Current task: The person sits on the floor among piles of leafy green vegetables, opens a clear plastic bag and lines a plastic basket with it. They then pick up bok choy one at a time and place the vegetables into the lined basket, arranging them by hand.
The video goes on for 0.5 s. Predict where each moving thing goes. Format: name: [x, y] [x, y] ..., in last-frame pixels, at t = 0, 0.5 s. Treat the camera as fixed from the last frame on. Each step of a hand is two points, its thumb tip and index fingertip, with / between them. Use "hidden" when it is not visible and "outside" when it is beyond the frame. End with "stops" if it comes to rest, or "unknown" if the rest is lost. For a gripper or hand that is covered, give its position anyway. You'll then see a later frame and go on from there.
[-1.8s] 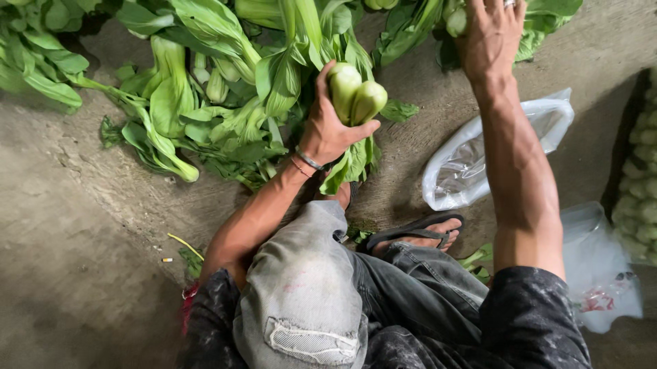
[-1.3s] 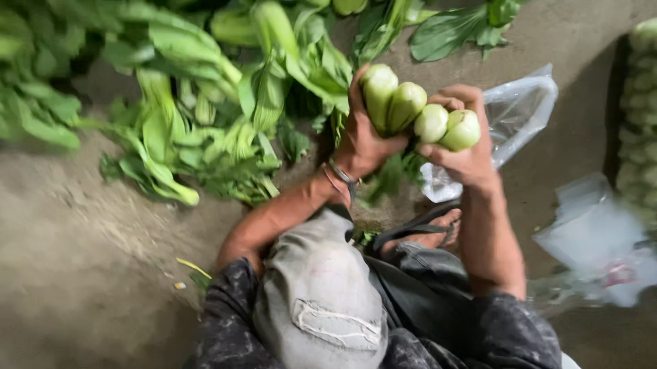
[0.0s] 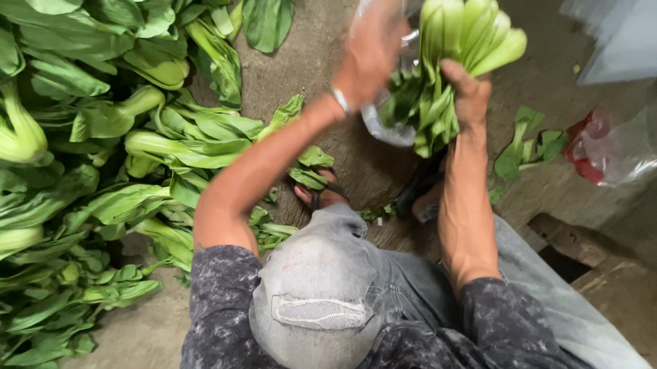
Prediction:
clear plastic bag: [390, 82] [371, 89]
bunch of four bok choy: [452, 62] [394, 36]
left hand: [400, 36]/outside outside
right hand: [445, 65]/[452, 35] [373, 35]/[395, 2]

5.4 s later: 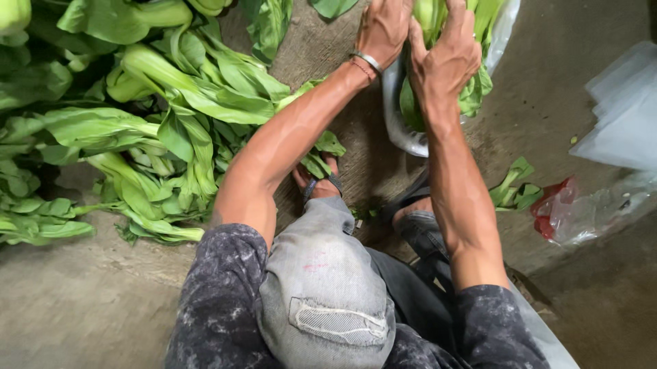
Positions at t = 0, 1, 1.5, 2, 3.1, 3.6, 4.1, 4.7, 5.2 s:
clear plastic bag: [441, 82] [429, 74] [422, 70] [420, 69] [433, 54] [410, 34] [418, 34] stops
bunch of four bok choy: [452, 51] [447, 52] [444, 50] [417, 67] [427, 30] stops
right hand: [414, 19]/outside [390, 6]/outside [387, 45]/[432, 14] [459, 3]/outside [436, 63]/[434, 52] [345, 103]/[343, 102] [447, 76]/[436, 56] [395, 88]/[408, 82] [349, 112]/[354, 147]

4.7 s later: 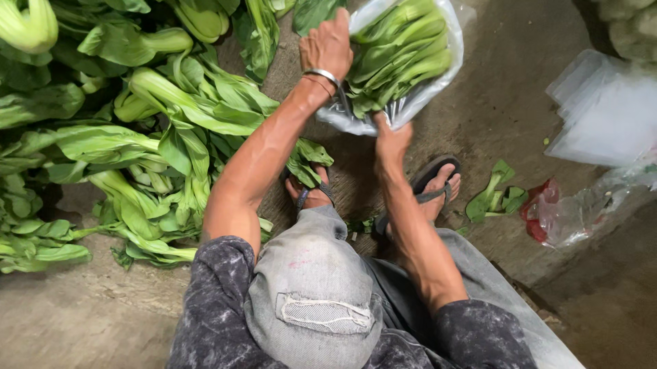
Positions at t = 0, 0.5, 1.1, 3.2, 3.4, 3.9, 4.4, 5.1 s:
clear plastic bag: [395, 64] [386, 62] [393, 65] hidden [401, 74] [393, 70] [385, 66] [351, 90]
bunch of four bok choy: [398, 53] [398, 53] [416, 65] [409, 81] [407, 78] [394, 76] [400, 73] [363, 96]
left hand: [347, 42]/[339, 20] [339, 93]/[328, 81] [329, 63]/[319, 59] unknown
right hand: [378, 107]/[389, 100] [338, 130]/[345, 163] [386, 101]/[392, 59] [373, 107]/[384, 67] [375, 98]/[389, 53] [373, 79]/[383, 49] [361, 82]/[351, 67] [366, 32]/[360, 20]

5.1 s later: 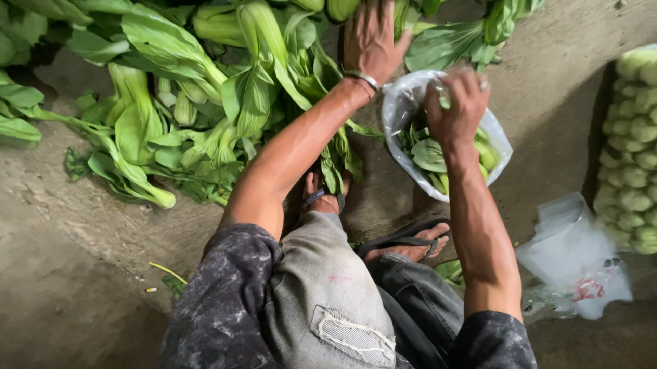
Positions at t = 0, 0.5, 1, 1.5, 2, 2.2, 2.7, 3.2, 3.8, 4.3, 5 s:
bunch of large bok choy: hidden [354, 87] [365, 88] [351, 83] [386, 72] [389, 110] [314, 137] [244, 141] [318, 139] [320, 131] [325, 156]
left hand: [414, 25]/outside [376, 70]/[366, 23] [389, 107]/[381, 71] [375, 101]/[367, 70] [410, 106]/[392, 38] [408, 150]/[376, 86] [329, 161]/[305, 116] [270, 148]/[221, 124] [325, 162]/[292, 119] [328, 151]/[285, 118] [342, 194]/[291, 127]
right hand: [432, 87]/[435, 75] [441, 5]/outside [447, 22]/[440, 5] outside [473, 95]/[494, 31] [420, 111]/[418, 77] [324, 37]/[332, 29] [273, 19]/outside [328, 160]/[358, 98] [339, 134]/[363, 108] [344, 185]/[377, 116]

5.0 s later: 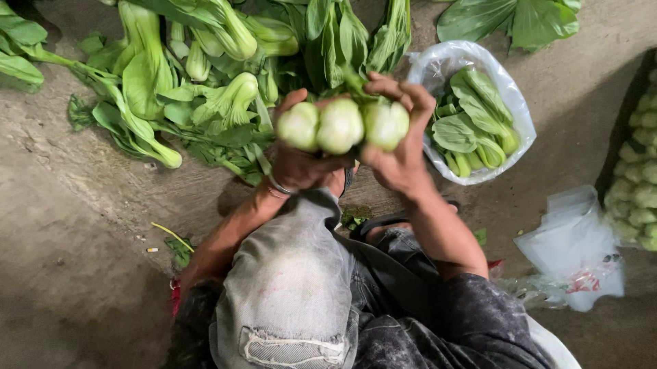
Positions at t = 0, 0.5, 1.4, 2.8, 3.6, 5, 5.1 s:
bunch of large bok choy: [342, 125] [334, 135] [250, 155] [238, 129] [219, 151] [468, 134] [499, 143]
small bok choy: hidden hidden outside [342, 71] hidden hidden hidden
left hand: [355, 166]/[309, 91] [321, 137]/[322, 95] [206, 158]/[223, 140] [189, 135]/[206, 91] [174, 156]/[189, 113] [451, 167]/[432, 103] [473, 177]/[460, 111]
right hand: [361, 156]/[401, 86] [392, 56]/[395, 37] outside [323, 69]/[328, 26] unknown

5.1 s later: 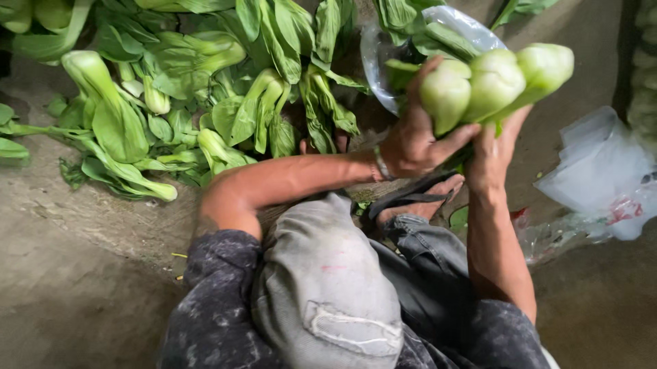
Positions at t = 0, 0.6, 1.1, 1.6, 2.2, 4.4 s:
clear plastic bag: [431, 56] [431, 56] [431, 56] [431, 56] [446, 68] hidden
bunch of large bok choy: [488, 87] [493, 119] [544, 127] [563, 119] [426, 44] hidden
left hand: [468, 132]/[434, 65] [474, 201]/[482, 113] [409, 68]/[421, 49] [390, 29]/[376, 6] [380, 29]/[372, 24] unknown
right hand: [483, 112]/[518, 76] [448, 145]/[495, 110] [520, 130]/[600, 93] [524, 124]/[646, 74] [407, 84]/[458, 15] unknown

